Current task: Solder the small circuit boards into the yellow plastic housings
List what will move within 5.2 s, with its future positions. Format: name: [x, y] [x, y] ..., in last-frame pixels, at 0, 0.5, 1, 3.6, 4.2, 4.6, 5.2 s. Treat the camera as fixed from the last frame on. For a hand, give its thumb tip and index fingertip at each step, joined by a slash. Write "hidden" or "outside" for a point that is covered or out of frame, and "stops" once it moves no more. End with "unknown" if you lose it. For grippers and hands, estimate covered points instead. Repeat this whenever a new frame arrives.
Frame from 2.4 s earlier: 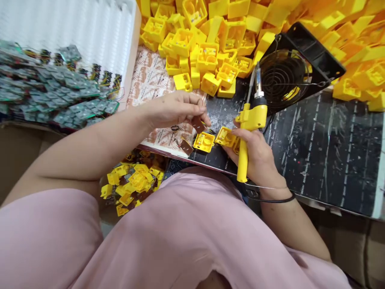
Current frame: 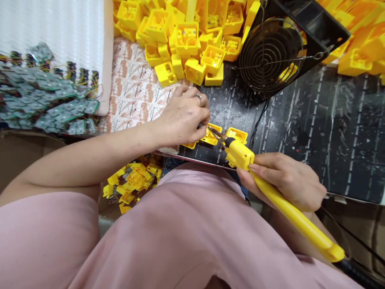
yellow soldering gun: [243, 157] [256, 157] [268, 152] hidden [265, 126] [250, 126] [247, 122]
yellow plastic housing: [236, 137] [236, 137] [236, 137] [236, 137] [235, 140] [221, 140] [215, 137]
yellow plastic housing: [165, 74] [165, 74] [165, 74] [165, 74] [165, 74] [165, 74] [179, 102]
left hand: [206, 124]/[201, 126] [205, 124]/[200, 125] [199, 122]/[204, 112] [199, 133]/[198, 136] [205, 147]/[213, 129] [145, 133]/[149, 122] [171, 128]/[191, 121]
right hand: [240, 164]/[249, 175] [251, 169]/[262, 172] [261, 161]/[296, 145] unknown

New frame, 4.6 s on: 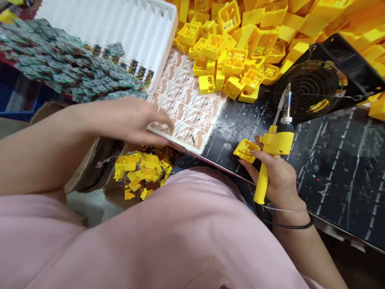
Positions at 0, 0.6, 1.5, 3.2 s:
yellow soldering gun: [277, 144] [275, 140] [268, 140] [253, 135]
yellow plastic housing: [246, 150] [241, 147] [238, 148] [231, 129]
yellow plastic housing: [206, 84] [212, 110] [221, 147] [226, 146]
left hand: [181, 129]/[182, 121] [200, 130]/[219, 128] [212, 152]/[222, 138] [199, 123]/[200, 113]
right hand: [243, 159]/[248, 152] [237, 158]/[247, 142] [239, 157]/[244, 142] [227, 154]/[228, 143]

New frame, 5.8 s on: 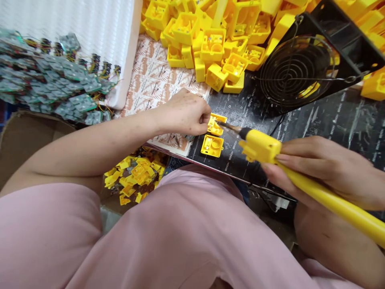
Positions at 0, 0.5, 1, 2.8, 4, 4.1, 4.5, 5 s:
yellow soldering gun: hidden [268, 146] [268, 147] [282, 149] [273, 178] [273, 180] [248, 178] [263, 176]
small wired circuit board: hidden [200, 123] [190, 119] [194, 128] [194, 128] [194, 128] hidden hidden
left hand: [202, 123]/[199, 125] [204, 128]/[204, 121] [200, 115]/[201, 115] [202, 104]/[202, 102] [200, 142]/[199, 145] [200, 143]/[198, 147] stops

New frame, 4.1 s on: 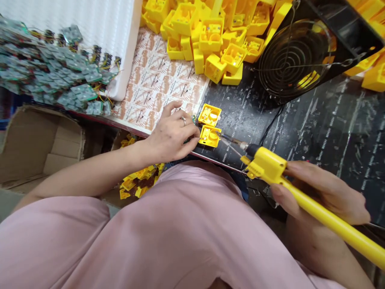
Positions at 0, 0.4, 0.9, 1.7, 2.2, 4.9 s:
yellow soldering gun: [268, 167] [244, 167] [259, 164] [245, 165] [264, 161] hidden
left hand: [197, 133]/[196, 138] [199, 133]/[193, 139] [199, 134]/[195, 139] [200, 134]/[195, 138] [200, 133]/[194, 138] [209, 123]/[198, 126]
right hand: [262, 179]/[287, 163] [247, 180]/[253, 182] [264, 188]/[265, 184] [249, 187]/[256, 186] [273, 179]/[270, 160] unknown

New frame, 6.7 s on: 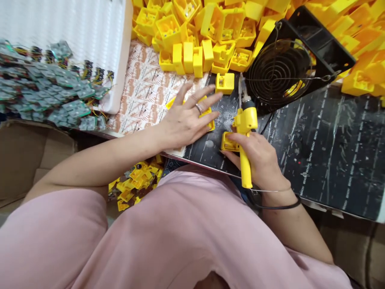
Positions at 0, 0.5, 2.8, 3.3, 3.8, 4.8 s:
yellow soldering gun: [246, 123] [258, 134] hidden hidden outside [240, 136]
yellow plastic housing: [230, 142] [231, 156] [252, 164] [252, 164] [252, 164] [232, 155]
yellow plastic housing: [208, 122] [202, 141] [209, 144] [209, 144] [207, 142] [187, 141]
yellow plastic housing: hidden [202, 106] [202, 106] [202, 106] [202, 106] [214, 152]
left hand: [210, 127]/[217, 113] [214, 152]/[206, 124] unknown
right hand: [225, 148]/[229, 136] [231, 165]/[236, 148] unknown

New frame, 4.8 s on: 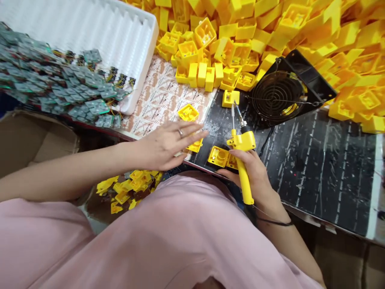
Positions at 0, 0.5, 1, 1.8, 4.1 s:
yellow soldering gun: [242, 144] [240, 141] [240, 131] [239, 104] [246, 171]
yellow plastic housing: [233, 161] [234, 159] hidden hidden [240, 156]
yellow plastic housing: [194, 144] [204, 150] [206, 147] stops
left hand: [186, 152]/[206, 137] [195, 148]/[204, 132] [124, 85]/[126, 88] [184, 97]/[184, 103] [194, 144]/[192, 147]
right hand: [218, 169]/[227, 152] [225, 161]/[230, 146] unknown

